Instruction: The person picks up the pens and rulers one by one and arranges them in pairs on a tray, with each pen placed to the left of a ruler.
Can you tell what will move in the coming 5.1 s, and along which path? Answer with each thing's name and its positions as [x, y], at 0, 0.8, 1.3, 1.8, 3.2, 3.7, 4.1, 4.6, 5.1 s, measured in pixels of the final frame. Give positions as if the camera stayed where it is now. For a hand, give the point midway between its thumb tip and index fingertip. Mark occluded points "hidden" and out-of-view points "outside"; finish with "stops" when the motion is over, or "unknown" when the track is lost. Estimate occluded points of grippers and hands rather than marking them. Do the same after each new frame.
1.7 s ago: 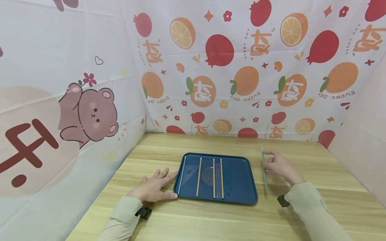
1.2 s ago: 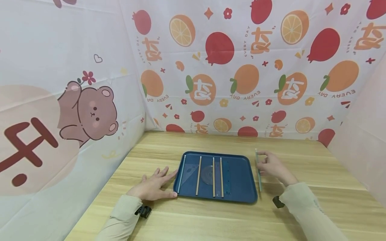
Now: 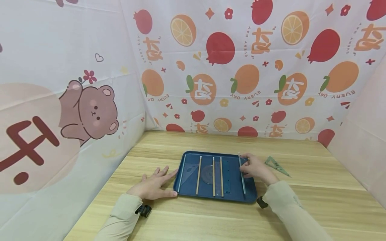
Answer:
light blue pencil: [242, 175] [235, 177] [233, 177] stops
right hand: [231, 164] [224, 168] [221, 169] [220, 170] [261, 157] [270, 158] [268, 159] [263, 160] [260, 160]

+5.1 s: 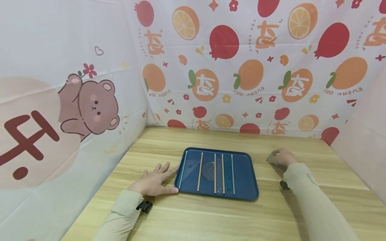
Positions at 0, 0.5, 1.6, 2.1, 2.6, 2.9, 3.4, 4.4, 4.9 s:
green transparent triangle ruler: [276, 161] [275, 160] [274, 163] [272, 164] [266, 164] [263, 165] [258, 165] [248, 167] [243, 168]
right hand: [263, 157] [264, 157] [268, 157] [266, 157] [262, 155] [260, 156] [255, 157] [242, 159] [238, 160]

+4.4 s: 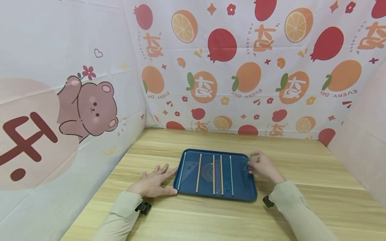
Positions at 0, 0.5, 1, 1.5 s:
green transparent triangle ruler: [246, 168] [242, 169] [240, 171] [239, 171]

